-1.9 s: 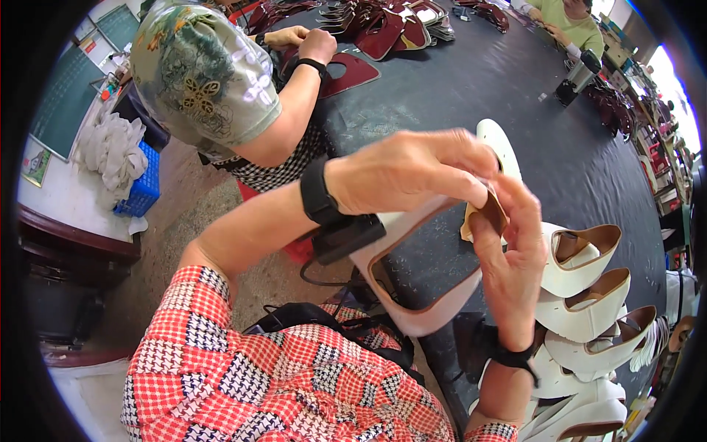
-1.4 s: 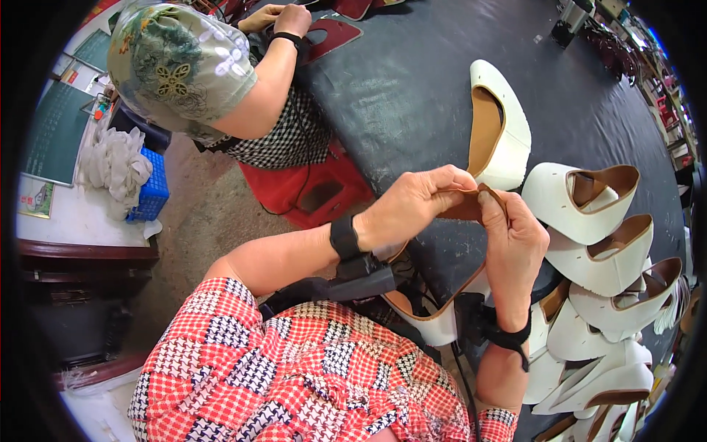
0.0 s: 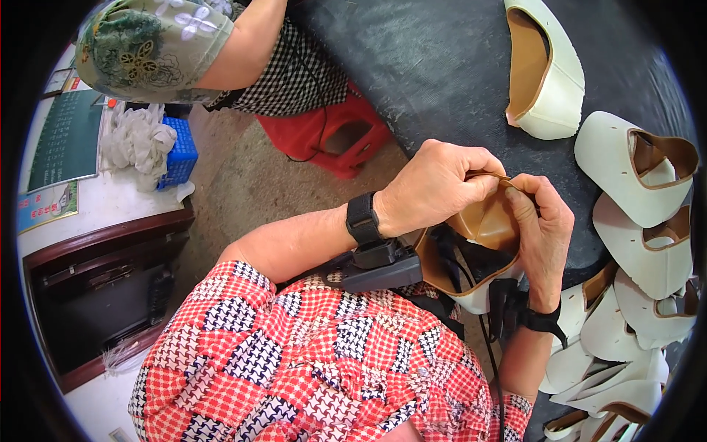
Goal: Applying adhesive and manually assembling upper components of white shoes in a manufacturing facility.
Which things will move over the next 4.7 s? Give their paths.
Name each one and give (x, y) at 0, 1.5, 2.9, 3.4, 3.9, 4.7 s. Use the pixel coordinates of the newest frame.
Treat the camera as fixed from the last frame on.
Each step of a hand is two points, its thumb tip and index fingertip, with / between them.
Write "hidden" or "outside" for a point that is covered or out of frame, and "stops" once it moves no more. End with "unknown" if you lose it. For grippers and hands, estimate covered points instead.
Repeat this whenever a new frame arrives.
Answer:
white shoe upper with tan lining: (475, 238) (476, 232) (451, 255) (453, 264) (464, 271) (467, 263)
left hand: (492, 180)/(497, 175) (489, 182)/(498, 180) (482, 199)/(468, 197) (482, 191)/(467, 206) (499, 210)/(489, 206) (506, 189)/(490, 199)
right hand: (512, 193)/(513, 187) (508, 188)/(514, 181) (489, 213)/(494, 198) (491, 227)/(496, 212) (503, 232)/(507, 219) (514, 227)/(522, 216)

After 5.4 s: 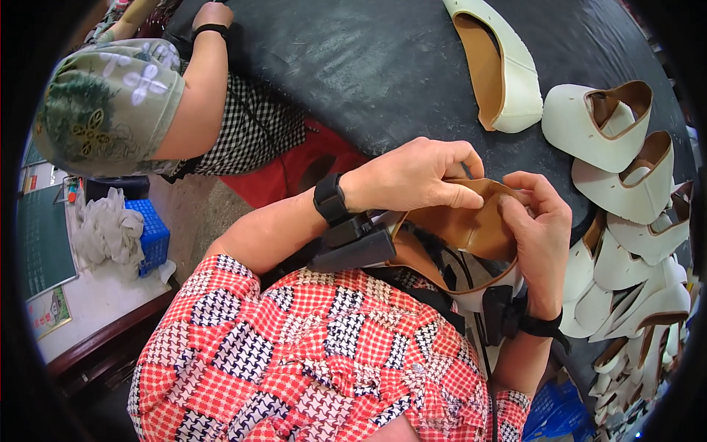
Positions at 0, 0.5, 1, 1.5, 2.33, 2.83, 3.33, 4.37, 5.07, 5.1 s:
white shoe upper with tan lining: (462, 232) (454, 212) (451, 209) (460, 225) (493, 245) (605, 209) (668, 180) stops
white shoe upper with tan lining: (499, 69) (499, 69) (499, 69) (499, 69) (499, 69) (499, 69) (510, 64) (456, 194) (471, 241) (472, 242)
left hand: (476, 190)/(476, 177) (468, 169)/(475, 163) (469, 168)/(475, 162) (476, 186)/(480, 184) (510, 197)/(503, 195) (470, 135)/(474, 98) (524, 101)/(526, 94) (484, 140)/(495, 138) (505, 197)/(509, 195) (506, 200)/(510, 197)
right hand: (507, 200)/(506, 183) (489, 176)/(490, 165) (487, 175)/(484, 175) (493, 177)/(486, 191) (523, 227)/(526, 212) unknown

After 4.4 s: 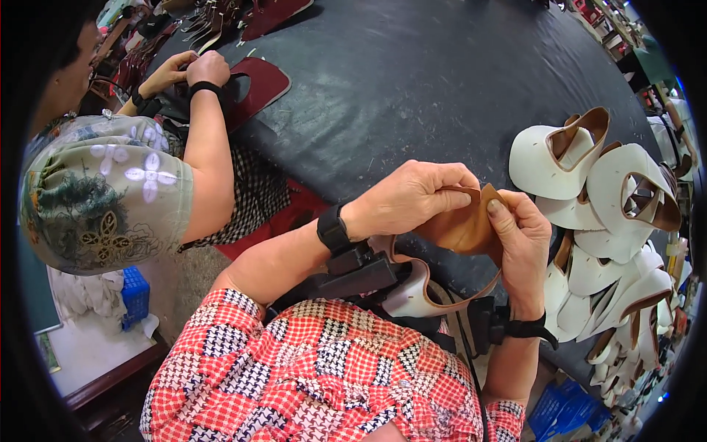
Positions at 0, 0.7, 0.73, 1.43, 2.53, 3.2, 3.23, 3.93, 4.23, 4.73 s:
white shoe upper with tan lining: (447, 249) (462, 282) (463, 282) (480, 286) (467, 281) stops
left hand: (468, 203)/(476, 199) (486, 244)/(489, 240) (487, 246)/(490, 242) (490, 241)/(485, 238) (480, 237)/(476, 237) (478, 242)/(479, 236) stops
right hand: (494, 205)/(487, 197) (507, 227)/(497, 242) (509, 227)/(498, 243) (500, 260)/(499, 242) (495, 254)/(496, 248) (494, 245)/(495, 239) (493, 245)/(495, 238) (493, 242)/(495, 237) (492, 243)/(499, 230) (490, 241)/(497, 236)

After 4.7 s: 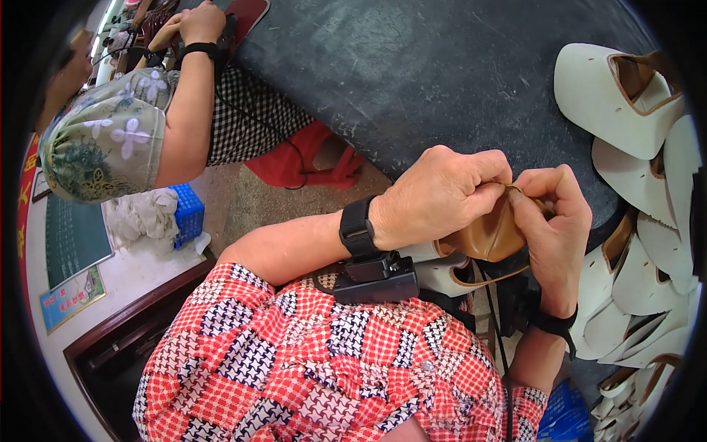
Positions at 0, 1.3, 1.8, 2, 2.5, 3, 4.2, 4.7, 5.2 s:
white shoe upper with tan lining: (475, 243) (468, 251) (576, 339) (622, 366) (651, 328) (659, 235) (605, 179) stops
pile of white shoe uppers: (638, 204) (638, 204) (638, 204) (638, 204) (639, 224) (655, 199) (658, 262) (658, 262) (669, 265)
white shoe upper with tan lining: hidden hidden (651, 370) (651, 370) (651, 370) (651, 370) (658, 319) (659, 317) (664, 297)
left hand: (494, 188)/(502, 181) (499, 209)/(498, 205) (621, 297)/(627, 294) unknown
right hand: (519, 194)/(529, 189) (504, 267)/(512, 243) (581, 396)/(614, 381) (610, 397)/(627, 389) (631, 352)/(639, 338) (648, 321)/(656, 291) (638, 384)/(649, 377) (636, 382)/(646, 378) (626, 366)/(645, 366)

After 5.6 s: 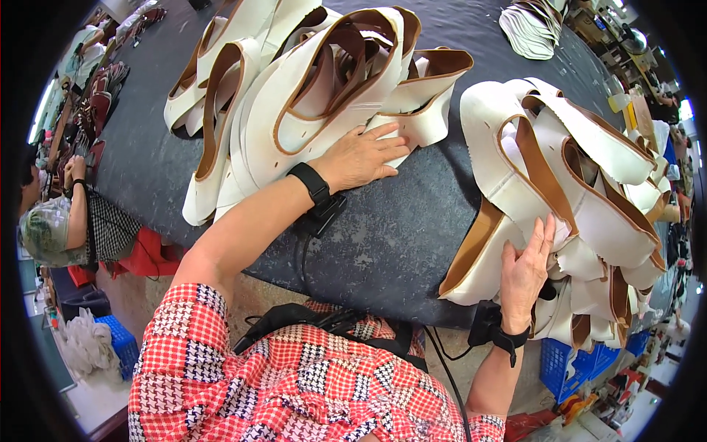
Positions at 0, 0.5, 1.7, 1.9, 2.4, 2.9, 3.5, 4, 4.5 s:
white shoe upper with tan lining: (237, 31) (237, 31) (237, 31) (237, 31) (237, 31) (237, 31) (241, 15) (256, 1) hidden
pile of white shoe uppers: (315, 94) (313, 133) (305, 168) (305, 168) (305, 168) (297, 121) (296, 93) (307, 76) (297, 61)
white shoe upper with tan lining: (418, 116) (424, 175) (444, 200) (440, 201) (427, 197) (357, 210) (332, 190) (324, 159) (329, 144)
left hand: (391, 174)/(404, 149) (380, 198)/(411, 173) (482, 242)/(480, 229) (478, 243)/(476, 231) (457, 231)/(461, 220) (325, 239)/(336, 217) (282, 207)/(276, 134) (271, 145)/(284, 89) (283, 115)/(292, 62)
right hand: (513, 247)/(541, 220) (514, 243)/(535, 219) (516, 237)/(533, 213) (514, 239)/(532, 215) (519, 236)/(534, 211) (513, 240)/(532, 213) (501, 244)/(518, 221) stops

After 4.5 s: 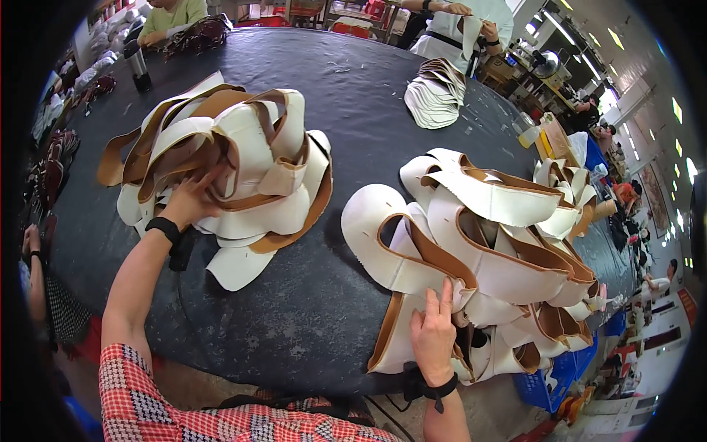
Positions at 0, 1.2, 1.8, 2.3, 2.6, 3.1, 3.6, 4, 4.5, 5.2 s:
white shoe upper with tan lining: (254, 245) (255, 253) (280, 272) (280, 272) (280, 272) (280, 272) (280, 272) (280, 272) (280, 272) hidden
left hand: (211, 218)/(216, 166) (176, 238)/(189, 208) (189, 304)/(179, 271) (233, 350)/(223, 328) (226, 346)/(215, 326) (260, 393)/(240, 378) (291, 422)/(269, 413) (299, 429)/(277, 421) (304, 432)/(283, 426) (309, 429)/(291, 420)
right hand: (422, 314)/(432, 291) (390, 364)/(391, 350) (482, 405)/(487, 400) (600, 412)/(607, 397) (632, 383)/(633, 376) (656, 329)/(652, 328) (652, 325)/(648, 324) (651, 314)/(649, 312) (648, 289)/(643, 296) (636, 261)/(633, 267)

